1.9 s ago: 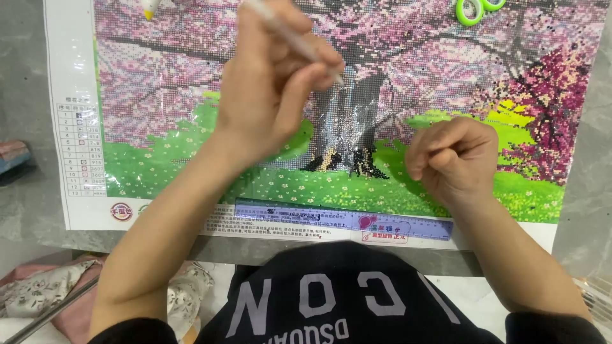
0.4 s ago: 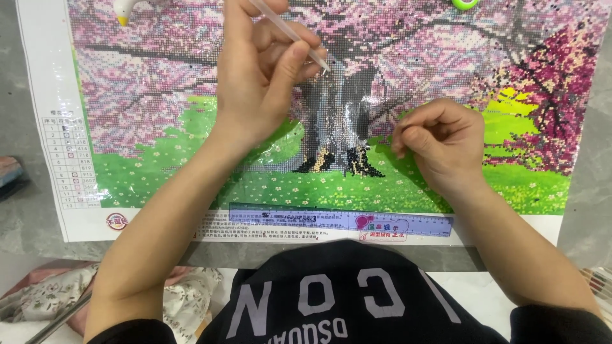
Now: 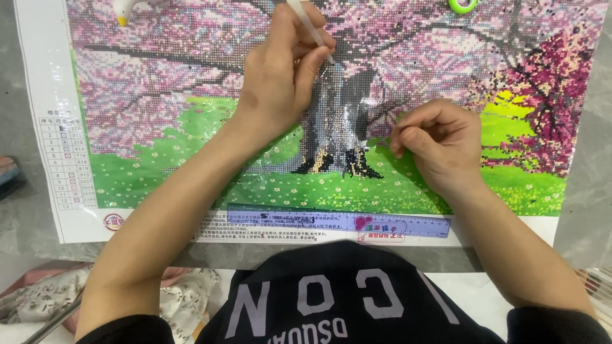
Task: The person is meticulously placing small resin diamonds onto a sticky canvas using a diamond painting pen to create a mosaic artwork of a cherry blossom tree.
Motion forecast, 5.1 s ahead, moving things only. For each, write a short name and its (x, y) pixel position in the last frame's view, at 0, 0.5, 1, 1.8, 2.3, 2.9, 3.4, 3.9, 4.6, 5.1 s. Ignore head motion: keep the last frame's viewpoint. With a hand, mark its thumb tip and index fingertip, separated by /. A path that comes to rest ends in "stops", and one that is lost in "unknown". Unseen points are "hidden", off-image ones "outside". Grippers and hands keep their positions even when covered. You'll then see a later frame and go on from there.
translucent white diamond painting pen: (308, 24) (309, 25) (311, 25) (269, 117) (260, 149) (312, 176) (317, 168) (218, 155) (209, 156) (217, 160)
left hand: (323, 45)/(318, 25) (324, 48)/(320, 25) (323, 45)/(320, 23) (303, 146)/(283, 111) (298, 184)/(272, 140) (343, 201)/(318, 166) (344, 190)/(320, 160) (255, 169)/(225, 146) (245, 170)/(218, 149) (253, 177)/(227, 153)
right hand: (403, 134)/(402, 130) (403, 133)/(401, 129) (404, 132)/(402, 128) (401, 131)/(399, 127) (395, 137)/(397, 134) (397, 244)/(422, 233) (398, 232)/(423, 226) (340, 216)/(359, 224) (331, 225)/(353, 235) (335, 223)/(343, 229)

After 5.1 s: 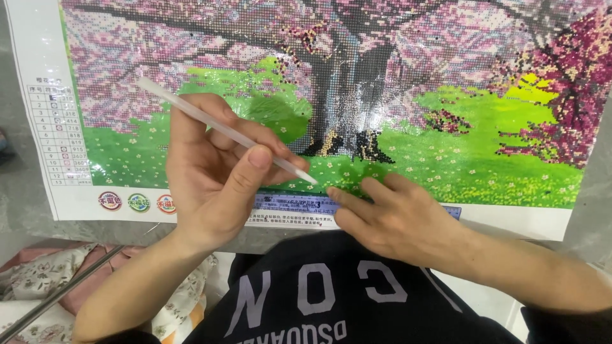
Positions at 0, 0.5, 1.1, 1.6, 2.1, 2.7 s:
translucent white diamond painting pen: (228, 132) (225, 150) (242, 180) (223, 174) (232, 188) (268, 186)
left hand: (267, 152)/(238, 124) (266, 169)/(236, 141) (297, 194)/(277, 175) (275, 189)/(255, 169) (286, 192)/(257, 174) (318, 185)/(289, 169)
right hand: (344, 208)/(352, 214) (370, 191)/(377, 189) (373, 207)/(368, 191) (349, 197)/(321, 189) (395, 189)/(367, 158) (407, 201)/(375, 164)

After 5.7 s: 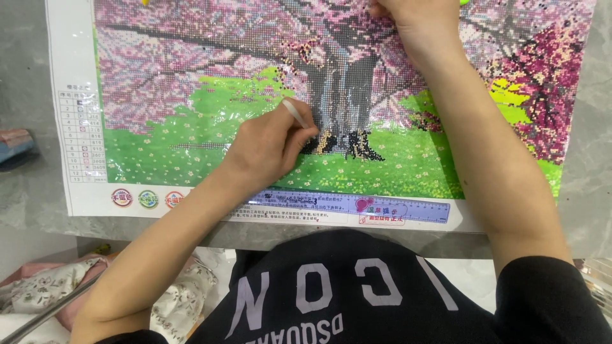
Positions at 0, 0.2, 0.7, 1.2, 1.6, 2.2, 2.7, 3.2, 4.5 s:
translucent white diamond painting pen: (299, 118) (305, 124) outside outside outside outside outside outside (269, 87)
left hand: (313, 129)/(305, 125) (316, 131)/(307, 128) outside outside outside outside outside outside (287, 95)/(289, 99)
right hand: outside/(381, 1) outside outside outside outside (364, 0)/outside outside (393, 26)/(396, 6) outside

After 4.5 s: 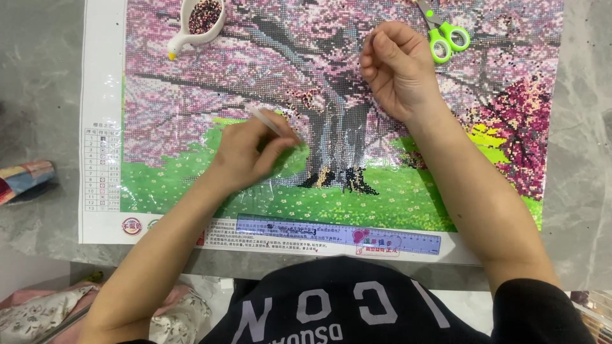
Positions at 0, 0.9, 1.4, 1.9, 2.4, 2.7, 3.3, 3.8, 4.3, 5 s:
translucent white diamond painting pen: (275, 128) (275, 99) (277, 100) (270, 95) (271, 99) (276, 102) (258, 92) (262, 79) (224, 68) (215, 69)
left hand: (292, 136)/(293, 138) (290, 107)/(290, 104) (292, 108)/(290, 107) (290, 107)/(285, 100) (291, 109)/(290, 104) (294, 112)/(292, 108) (283, 106)/(279, 98) (286, 89)/(287, 81) (255, 79)/(248, 71) (249, 79)/(236, 71)
right hand: (375, 38)/(375, 40) (352, 53)/(359, 50) (352, 54)/(358, 50) (351, 54)/(357, 52) (350, 55)/(357, 52) (351, 55)/(357, 52) (350, 56)/(357, 53) (333, 74)/(329, 65) (334, 98)/(304, 100) (336, 90)/(322, 74)

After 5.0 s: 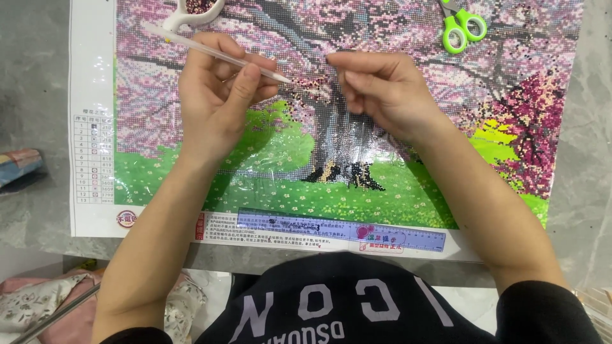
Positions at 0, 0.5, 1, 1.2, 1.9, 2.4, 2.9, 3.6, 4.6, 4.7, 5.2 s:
translucent white diamond painting pen: (218, 54) (217, 106) (218, 112) (216, 97) (289, 105) (291, 107) (294, 111) (287, 104) (284, 143) (264, 133) (204, 135)
left hand: (256, 66)/(241, 57) (269, 102)/(251, 94) (273, 108)/(265, 103) (275, 100)/(258, 93) (307, 120)/(304, 116) (308, 122)/(305, 117) (311, 129)/(308, 122) (314, 128)/(309, 123) (317, 176)/(307, 162) (305, 161)/(295, 151) (266, 149)/(243, 133)
right hand: (346, 80)/(332, 62) (336, 121)/(317, 98) (336, 125)/(315, 99) (342, 108)/(322, 84) (332, 80)/(339, 80) (336, 79)/(340, 76) (335, 80)/(339, 78) (334, 81)/(338, 79) (329, 90)/(331, 87) (321, 108)/(319, 102) (327, 152)/(322, 145)

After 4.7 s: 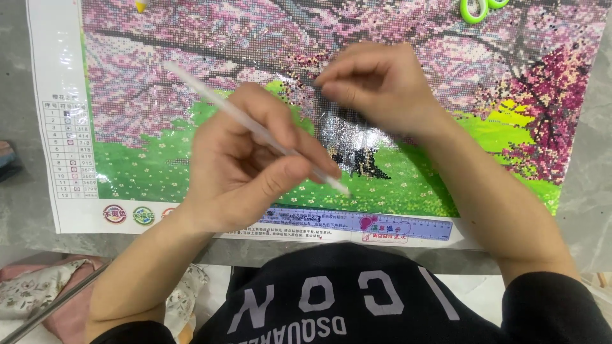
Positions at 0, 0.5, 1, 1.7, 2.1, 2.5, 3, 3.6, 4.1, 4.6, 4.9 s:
translucent white diamond painting pen: (256, 128) (181, 134) (193, 128) (197, 124) (198, 124) (199, 126) (199, 132) (165, 120) (107, 63) (141, 63) (128, 77)
left hand: (308, 161)/(295, 149) (259, 149)/(231, 130) (271, 142)/(242, 125) (275, 138)/(246, 123) (275, 138)/(246, 123) (276, 140)/(250, 125) (274, 153)/(248, 134) (251, 137)/(220, 125) (176, 70)/(151, 56) (215, 75)/(188, 60) (207, 77)/(177, 66)
right hand: (322, 89)/(319, 82) (332, 146)/(326, 138) (329, 147)/(327, 138) (331, 147)/(327, 138) (333, 145)/(327, 138) (336, 141)/(327, 139) (340, 156)/(331, 152) (335, 146)/(327, 141) (303, 124)/(277, 128) (292, 127)/(259, 117) (304, 123)/(275, 102)

